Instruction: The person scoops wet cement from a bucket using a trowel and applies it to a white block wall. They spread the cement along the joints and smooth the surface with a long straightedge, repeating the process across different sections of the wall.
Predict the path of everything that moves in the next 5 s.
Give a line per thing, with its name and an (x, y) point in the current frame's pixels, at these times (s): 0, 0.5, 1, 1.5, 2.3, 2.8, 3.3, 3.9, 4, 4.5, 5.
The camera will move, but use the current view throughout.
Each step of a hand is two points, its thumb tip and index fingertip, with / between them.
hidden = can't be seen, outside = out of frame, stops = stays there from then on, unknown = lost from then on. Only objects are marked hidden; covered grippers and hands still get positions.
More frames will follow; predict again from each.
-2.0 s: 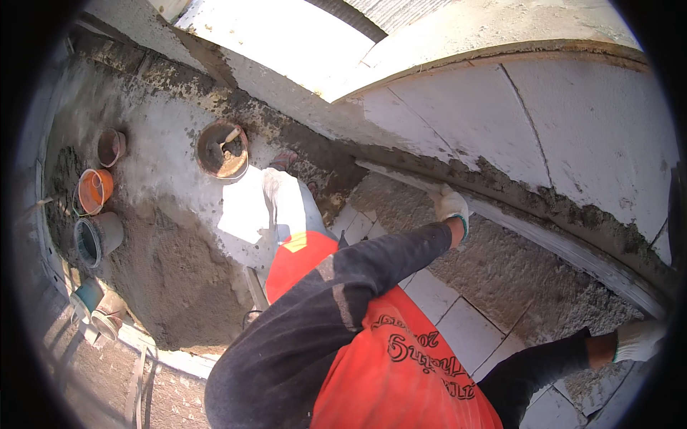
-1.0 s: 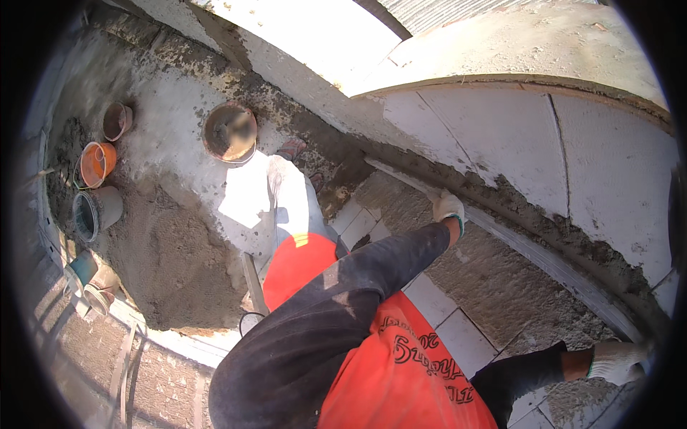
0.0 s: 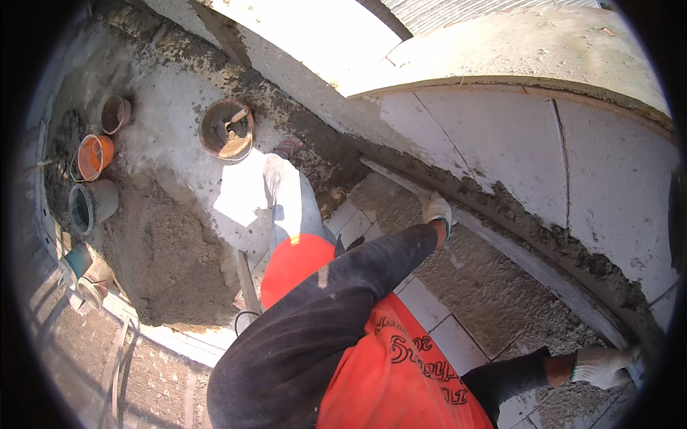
long metal straightedge: (515, 251) (504, 242) (505, 244) (507, 239) (508, 280) (487, 379) outside (508, 348) (502, 331) (395, 236) (395, 236)
left hand: (431, 191)/(438, 193) (417, 183)/(424, 186) (410, 183)/(417, 186) (414, 177)/(417, 178) (427, 207)/(425, 216) (216, 137)/(212, 140) (197, 127)/(196, 130) (247, 182)/(250, 175) (241, 193)/(244, 184) (152, 152)/(161, 136) (120, 120)/(125, 120)
right hand: (637, 344)/(629, 352) (629, 332)/(617, 347) (628, 332)/(617, 341) (628, 322)/(620, 332) (608, 372)/(602, 374) outside outside (433, 343)/(447, 353) (394, 325)/(409, 338) (160, 274)/(161, 278) (114, 232)/(115, 235)

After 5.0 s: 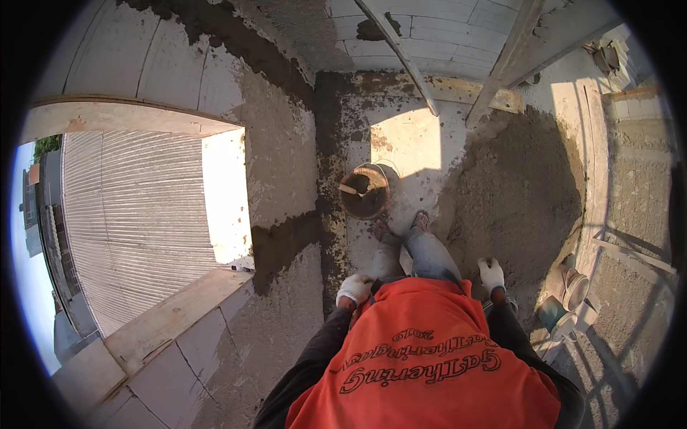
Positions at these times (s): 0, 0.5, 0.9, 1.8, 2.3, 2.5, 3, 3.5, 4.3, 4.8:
cement-stained mortar bucket: (366, 191) (366, 191) (366, 191) (366, 191) (360, 184) (366, 189) (395, 204) (397, 197) (396, 193) (396, 188)
small clear plastic cup: hidden (442, 315) (442, 315) (442, 315) (446, 320) (455, 323) (475, 281) (429, 204) (452, 217) hidden
left hand: (370, 283)/(372, 280) (352, 291)/(350, 289) (332, 212)/(331, 212) (342, 170)/(325, 162) (338, 161)/(333, 156) (341, 166)/(339, 162) (382, 186)/(382, 180) (390, 178)/(389, 171) (390, 179)/(386, 171) (384, 177)/(381, 172)
right hand: (482, 260)/(488, 259) (472, 291)/(475, 293) (414, 342)/(414, 341) (446, 319)/(440, 321) (443, 317)/(442, 320) (450, 324)/(449, 327) (476, 291)/(479, 288) (430, 212)/(432, 208) (454, 230)/(457, 228) (476, 340)/(480, 344)

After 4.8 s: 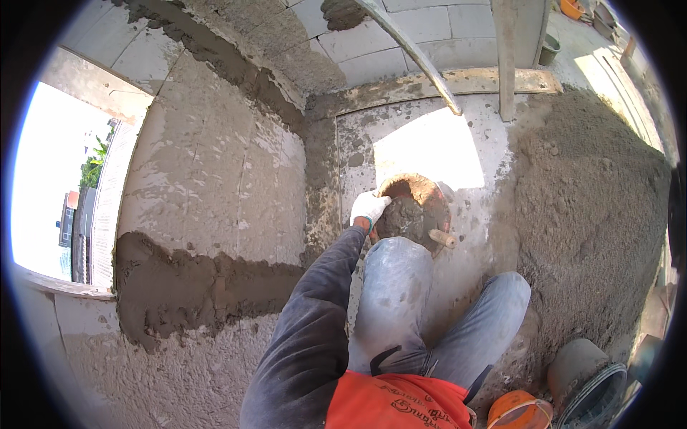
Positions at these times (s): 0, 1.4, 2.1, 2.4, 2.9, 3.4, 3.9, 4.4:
cement-stained mortar bucket: (411, 214) (418, 231) (406, 227) (403, 226) (404, 225) (418, 225) (425, 218) (419, 216)
wooden-handled trowel: (437, 235) (430, 245) (418, 228) (414, 248) (396, 232) (419, 238) (431, 206) (422, 254)
left hand: (389, 199)/(385, 195) (399, 215)/(395, 211) (385, 210)/(384, 204) (382, 207)/(382, 192) (378, 211)/(376, 199) (398, 208)/(394, 203) (411, 199)/(407, 209) (405, 202)/(401, 213)
right hand: outside (433, 255)/(443, 251) (435, 238)/(436, 236) (418, 264)/(424, 263) (402, 235)/(395, 246) (421, 253)/(429, 250) (446, 215)/(450, 213) (418, 249)/(422, 255)

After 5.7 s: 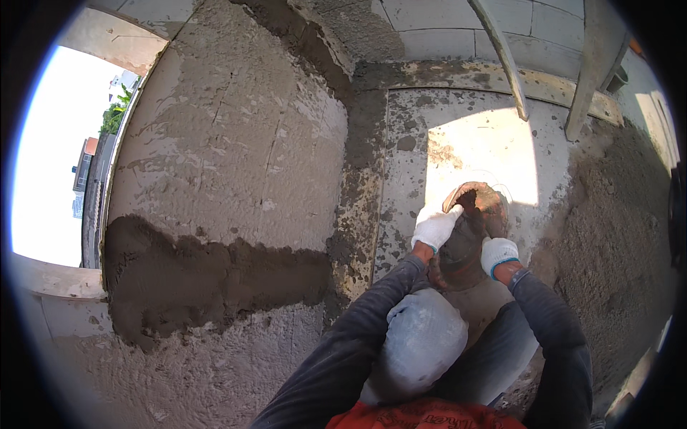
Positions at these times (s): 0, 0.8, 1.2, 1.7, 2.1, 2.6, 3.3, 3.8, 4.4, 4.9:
cement-stained mortar bucket: (468, 234) (456, 236) (461, 235) (463, 237) (462, 219) (391, 105) (322, 129) (366, 162) (373, 158) (362, 127)
wooden-handled trowel: (482, 231) (473, 243) (464, 253) (470, 255) (449, 261) (440, 166) (373, 79) (351, 50) (404, 145) (383, 167)
left hand: (459, 206)/(447, 211) (438, 207)/(437, 195) (447, 203)/(445, 196) (445, 219)/(443, 212) (449, 215)/(443, 209) (352, 128)/(347, 108) (292, 148)/(285, 135) (347, 180)/(340, 169) (349, 160)/(343, 146) (337, 137)/(329, 112)
right hand: (486, 251)/(491, 248) (478, 260)/(485, 257) (474, 268)/(477, 266) (475, 273)/(481, 266) (449, 266)/(450, 268) (450, 205)/(464, 211) (388, 91)/(380, 105) (350, 76)/(357, 69) (410, 145)/(418, 143) (394, 169)/(407, 170)

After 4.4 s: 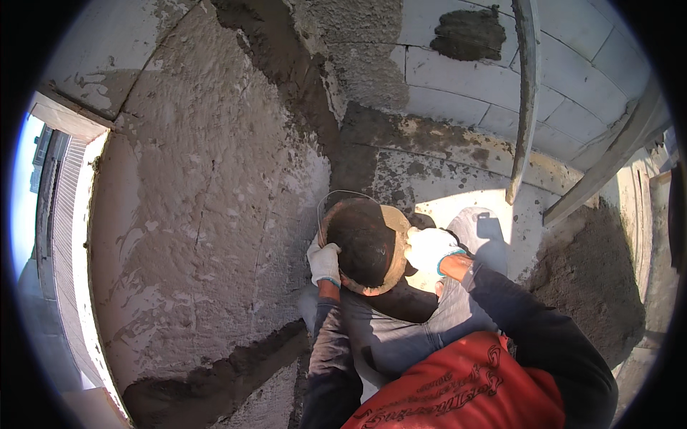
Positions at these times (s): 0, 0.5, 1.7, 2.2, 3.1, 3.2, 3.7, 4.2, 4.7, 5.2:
cement-stained mortar bucket: (364, 246) (372, 246) (348, 246) (357, 235) (355, 219) (346, 224) (348, 240) (364, 238) (366, 218) (343, 235)
wooden-handled trowel: (401, 245) (377, 264) (446, 110) (391, 182) (388, 234) (400, 215) (340, 107) (395, 230) (376, 237) (460, 106)
left hand: (340, 246)/(333, 224) (345, 255)/(337, 218) (328, 268)/(313, 250) (340, 253)/(323, 234) (329, 238)/(316, 221) (324, 245)/(310, 231) (330, 259)/(315, 240) (342, 254)/(334, 235) (339, 238)/(328, 215) (325, 252)/(306, 231)
right hand: (409, 250)/(415, 243) (389, 271)/(399, 268) (422, 139)/(438, 136) (400, 224)/(403, 216) (398, 249)/(396, 258) (412, 232)/(406, 240) (349, 129)/(352, 132) (399, 252)/(404, 248) (390, 257)/(390, 263) (424, 136)/(431, 135)

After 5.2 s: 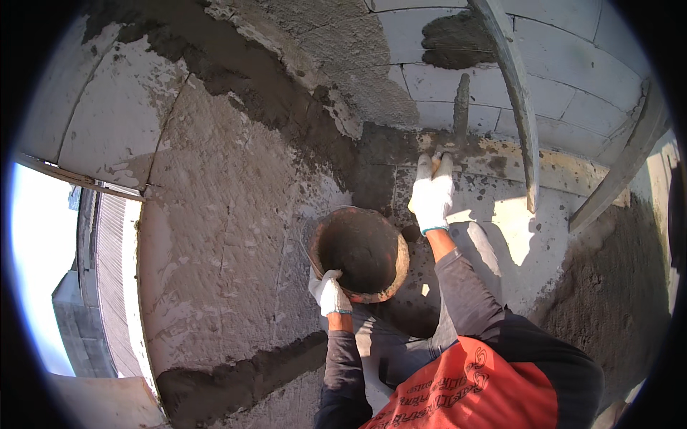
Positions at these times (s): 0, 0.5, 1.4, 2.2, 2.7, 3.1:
cement-stained mortar bucket: (357, 255) (352, 286) (290, 121) outside outside outside
wooden-handled trowel: (458, 123) (406, 286) (483, 360) hidden outside (315, 416)
left hand: (340, 271)/(325, 252) (325, 310)/(310, 277) (80, 389)/(90, 174) outside/(157, 428) outside/(162, 405) outside/(98, 357)
right hand: (423, 160)/(434, 157) (427, 322)/(434, 310) outside/(518, 386) unknown

